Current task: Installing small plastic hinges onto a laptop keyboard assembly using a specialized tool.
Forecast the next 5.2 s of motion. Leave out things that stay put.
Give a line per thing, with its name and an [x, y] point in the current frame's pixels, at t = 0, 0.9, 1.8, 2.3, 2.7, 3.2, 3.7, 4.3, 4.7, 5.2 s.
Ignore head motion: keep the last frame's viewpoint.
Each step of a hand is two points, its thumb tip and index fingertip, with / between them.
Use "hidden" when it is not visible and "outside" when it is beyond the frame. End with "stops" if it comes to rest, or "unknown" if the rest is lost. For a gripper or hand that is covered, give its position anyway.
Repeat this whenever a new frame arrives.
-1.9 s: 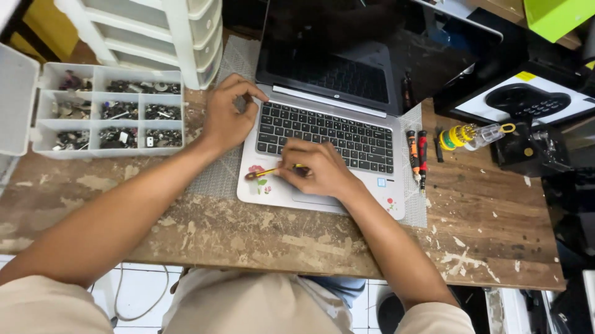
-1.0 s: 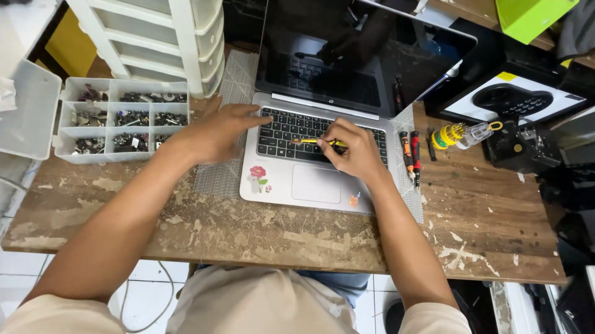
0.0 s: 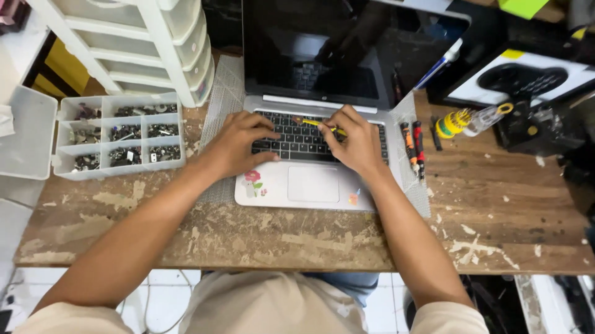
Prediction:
yellow toothbrush: [323, 125] [299, 142] [324, 133] [317, 137] [315, 137] [308, 144] [306, 137] [310, 133] stops
left hand: [275, 155]/[277, 140] [278, 157]/[280, 128] [288, 149]/[288, 145] [288, 149]/[286, 145] [287, 138]/[293, 134] [273, 119]/[280, 114] [270, 118]/[277, 113] [280, 128]/[285, 123] [285, 139]/[285, 123] [285, 134]/[282, 122]
right hand: [320, 125]/[328, 129] [296, 145]/[305, 148] [321, 132]/[329, 133] [316, 136]/[324, 136] [313, 137]/[320, 137] [306, 146]/[316, 145] [305, 137]/[314, 141] [308, 132]/[315, 140] [308, 129]/[314, 135] [305, 128]/[311, 136]

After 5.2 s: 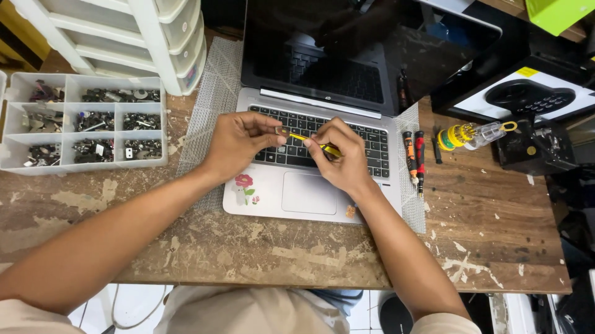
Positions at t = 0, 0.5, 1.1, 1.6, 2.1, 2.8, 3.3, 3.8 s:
yellow toothbrush: [310, 141] [311, 137] [317, 135] [314, 138] [309, 147] [316, 138] [319, 131] [306, 149]
small black keycap with pale underside: [280, 132] [280, 132] [279, 127] [279, 128] [282, 138] [278, 130] [275, 128] [270, 116]
left hand: [285, 141]/[282, 127] [284, 138]/[282, 125] [285, 138]/[280, 122] [285, 142]/[281, 121] [284, 150]/[285, 133] [284, 142]/[282, 124] [282, 137]/[279, 124] [274, 122]/[275, 106]
right hand: [307, 136]/[313, 145] [304, 135]/[313, 142] [314, 132]/[319, 139] [308, 136]/[315, 143] [300, 142]/[308, 150] [314, 139]/[318, 143] [317, 131]/[323, 140] [305, 152]/[319, 153]

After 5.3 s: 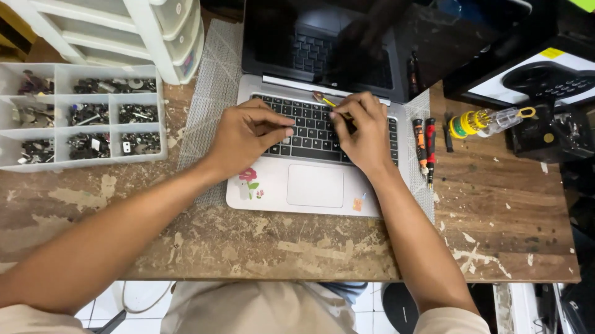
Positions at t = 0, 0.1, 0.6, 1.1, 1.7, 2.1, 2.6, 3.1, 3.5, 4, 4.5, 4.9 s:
yellow toothbrush: [337, 109] [334, 109] [349, 117] stops
small black keycap with pale underside: [289, 127] [292, 133] [291, 141] [292, 130] [287, 137] stops
left hand: [288, 135]/[290, 122] [290, 144]/[293, 127] [289, 148]/[300, 124] [276, 132]/[291, 125] [275, 132]/[287, 130] [272, 138]/[280, 146] stops
right hand: [334, 113]/[336, 114] [319, 125]/[322, 125] [294, 147]/[291, 143] [294, 141]/[291, 141] [294, 147]/[290, 147] [296, 150]/[290, 150] [296, 149]/[291, 149] [298, 153]/[290, 149] [300, 156]/[291, 150] [301, 158]/[292, 152] [300, 157]/[293, 151] [297, 154]/[293, 151]

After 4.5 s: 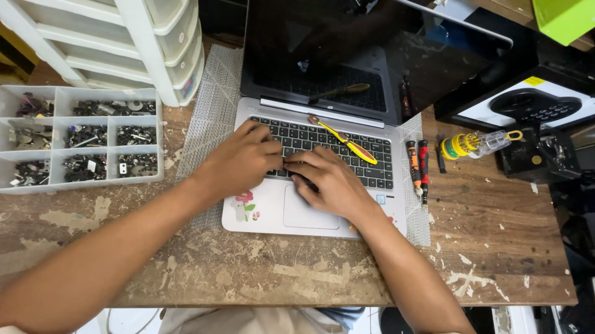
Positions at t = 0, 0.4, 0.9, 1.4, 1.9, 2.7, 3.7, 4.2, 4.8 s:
yellow toothbrush: [344, 139] [344, 139] [344, 139] [344, 139] [344, 139] [344, 139] [318, 150] [312, 158] [311, 163]
right hand: [294, 178]/[287, 172] [292, 175]/[287, 172] [292, 173]/[286, 171] [292, 178]/[288, 174] [293, 181]/[289, 176] [297, 172]/[286, 163] [318, 155]/[318, 153] [310, 158]/[321, 163] [306, 165]/[318, 172]

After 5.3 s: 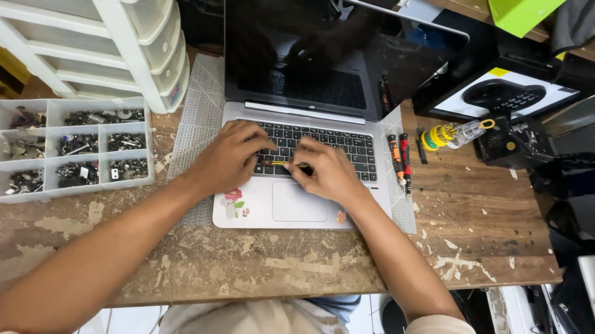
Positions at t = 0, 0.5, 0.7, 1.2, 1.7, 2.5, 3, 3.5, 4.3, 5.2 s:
yellow toothbrush: [292, 164] [289, 159] [292, 158] [286, 159] [302, 148] [271, 158] [293, 160] [321, 137] stops
left hand: [251, 155]/[272, 150] [249, 152]/[272, 147] [249, 153]/[272, 148] [251, 154]/[271, 149] [251, 154]/[269, 141] [240, 143]/[263, 135] [239, 137]/[260, 130] [264, 158]/[269, 130] [284, 168]/[285, 155] [287, 168]/[288, 164]
right hand: [289, 168]/[298, 172] [288, 162]/[295, 166] [292, 162]/[300, 165] [285, 164]/[296, 169] [300, 148]/[306, 152] [269, 161]/[280, 166] [289, 165]/[301, 165] [315, 142]/[325, 142] [314, 141]/[313, 133] [317, 142]/[317, 134]

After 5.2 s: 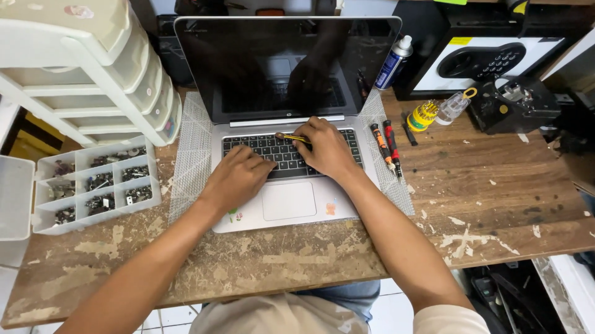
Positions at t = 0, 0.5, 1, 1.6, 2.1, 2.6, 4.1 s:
yellow toothbrush: [300, 139] [292, 141] [284, 163] [281, 157] [277, 167] [291, 136] [266, 151]
left hand: [269, 170]/[271, 168] [264, 164]/[273, 159] [238, 145]/[245, 135] [239, 149]/[249, 142] [236, 149]/[247, 141] [240, 148]/[245, 141] [250, 161]/[249, 141]
right hand: [297, 143]/[296, 136] [291, 142]/[287, 142] [285, 166]/[283, 169] [282, 161]/[285, 166] [277, 170]/[277, 174] [292, 140]/[291, 143] [269, 152]/[265, 155]

